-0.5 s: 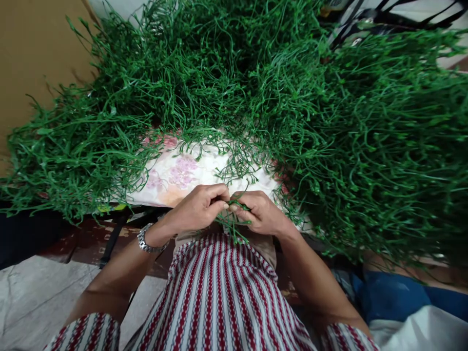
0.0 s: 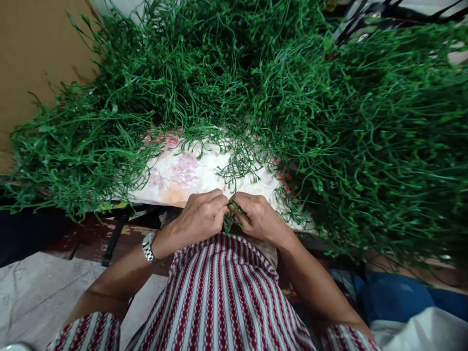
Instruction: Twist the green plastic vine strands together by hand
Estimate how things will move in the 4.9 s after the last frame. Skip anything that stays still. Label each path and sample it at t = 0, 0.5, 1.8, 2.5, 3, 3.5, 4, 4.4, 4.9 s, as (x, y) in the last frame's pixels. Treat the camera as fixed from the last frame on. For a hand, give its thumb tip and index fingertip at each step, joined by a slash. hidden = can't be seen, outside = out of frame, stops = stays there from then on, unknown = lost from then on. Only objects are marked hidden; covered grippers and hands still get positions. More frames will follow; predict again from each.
small bunch of green plastic vine strands: (232, 214) (232, 214) (245, 209) (234, 224) (257, 209) (241, 201) (240, 199) (239, 204) (234, 210)
left hand: (223, 204)/(224, 213) (229, 206)/(215, 214) (245, 197)/(238, 198) (240, 223)/(227, 231) (231, 201)/(223, 206) (236, 190)/(232, 192) (230, 199)/(229, 201) (227, 204)/(229, 208) (230, 209)/(226, 216)
right hand: (237, 208)/(239, 215) (237, 213)/(238, 216) (243, 208)/(246, 211) (242, 227)/(248, 233) (259, 208)/(254, 211) (232, 200)/(232, 201) (235, 201)/(234, 194) (233, 206)/(233, 204) (232, 211)/(232, 215)

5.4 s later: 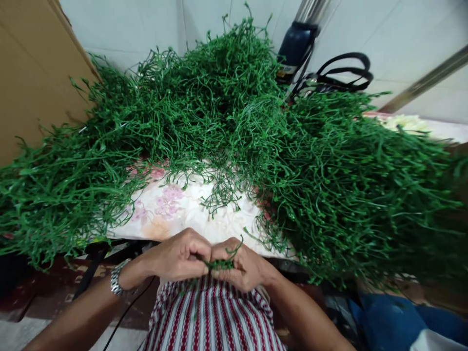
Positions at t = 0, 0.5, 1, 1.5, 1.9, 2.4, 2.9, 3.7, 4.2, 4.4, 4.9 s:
small bunch of green plastic vine strands: (217, 264) (223, 236) (212, 232) (216, 231) (211, 233) (210, 242) (207, 242) (206, 250) (213, 229) (227, 227) (210, 233)
left hand: (204, 267)/(198, 271) (201, 239)/(200, 246) (207, 227)/(206, 225) (208, 230)/(208, 225) (203, 234)/(199, 239) (203, 236)/(197, 244) (203, 233)/(191, 245) (203, 245)/(187, 256) (199, 226)/(188, 240) (194, 221)/(187, 235) (201, 223)/(193, 239)
right hand: (213, 272)/(226, 273) (219, 241)/(216, 244) (209, 234)/(210, 225) (212, 234)/(210, 233) (216, 235)/(210, 236) (211, 241)/(209, 248) (202, 239)/(211, 251) (201, 254)/(215, 260) (209, 226)/(209, 233) (222, 223)/(222, 232) (197, 240)/(200, 231)

